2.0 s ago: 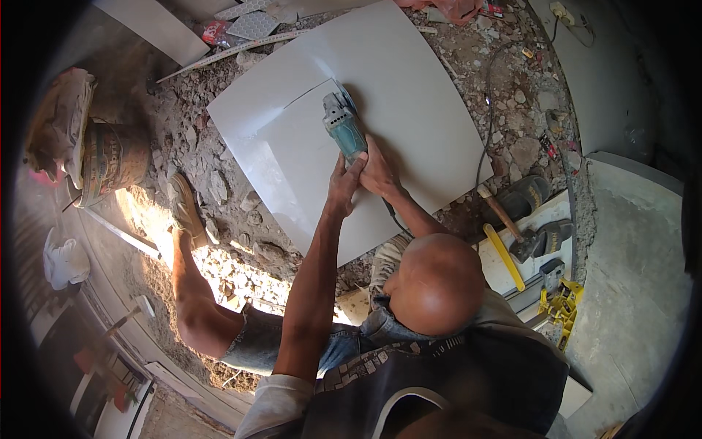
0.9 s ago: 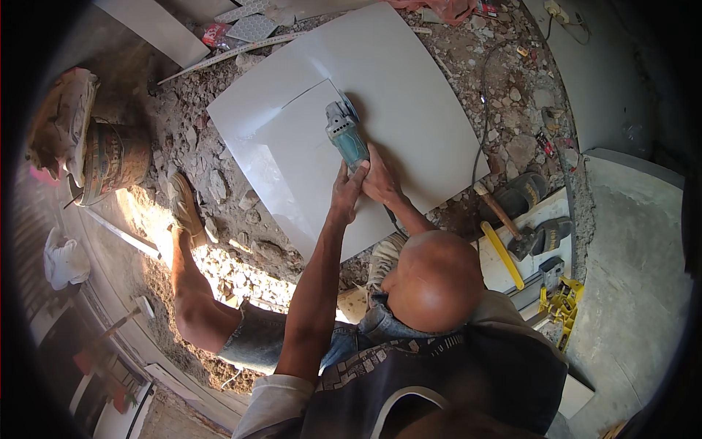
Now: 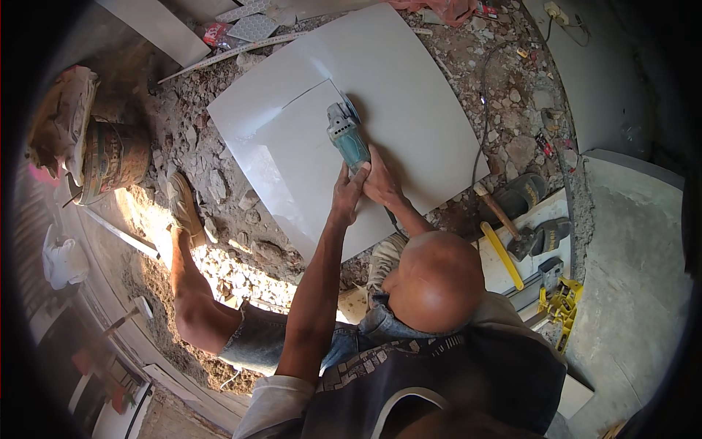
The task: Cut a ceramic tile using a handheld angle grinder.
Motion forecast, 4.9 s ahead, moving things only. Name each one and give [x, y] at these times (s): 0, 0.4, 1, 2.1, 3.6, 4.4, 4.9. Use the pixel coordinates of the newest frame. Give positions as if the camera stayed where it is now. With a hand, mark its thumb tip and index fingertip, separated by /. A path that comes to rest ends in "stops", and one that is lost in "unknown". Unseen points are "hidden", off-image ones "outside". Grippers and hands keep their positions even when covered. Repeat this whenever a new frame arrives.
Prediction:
teal angle grinder: [348, 138] [351, 139] [351, 138] [286, 168] [280, 135] [286, 135] [287, 137]
left hand: [369, 164]/[353, 159] [371, 164]/[353, 160] [371, 164]/[353, 159] [320, 187]/[302, 180] [291, 151]/[295, 145] [297, 149]/[301, 146] [299, 150]/[302, 149]
right hand: [357, 173]/[375, 145] [360, 171]/[375, 144] [361, 171]/[376, 143] [313, 192]/[312, 159] [294, 172]/[305, 139] [296, 174]/[313, 139] [296, 174]/[314, 140]

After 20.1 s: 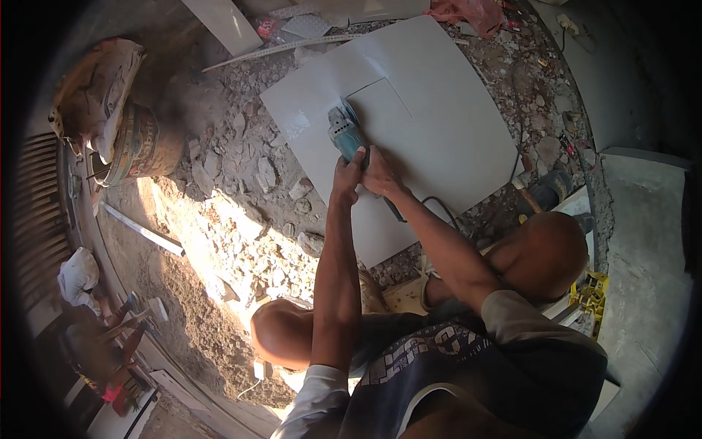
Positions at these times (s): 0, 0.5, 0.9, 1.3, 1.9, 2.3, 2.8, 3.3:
teal angle grinder: [347, 137] [345, 135] [347, 136] [346, 136] [346, 136] [363, 142] [538, 72] [582, 67]
left hand: [362, 147]/[358, 152] [361, 144]/[358, 150] [363, 145]/[359, 151] [361, 145]/[359, 150] [361, 145]/[358, 151] [375, 164]/[370, 160] [372, 235]/[363, 244] [318, 233]/[328, 228]
right hand: [349, 173]/[372, 148] [348, 171]/[371, 145] [354, 167]/[370, 152] [352, 167]/[370, 151] [354, 166]/[369, 152] [365, 181]/[385, 157] [518, 130]/[529, 105] [563, 115]/[557, 99]

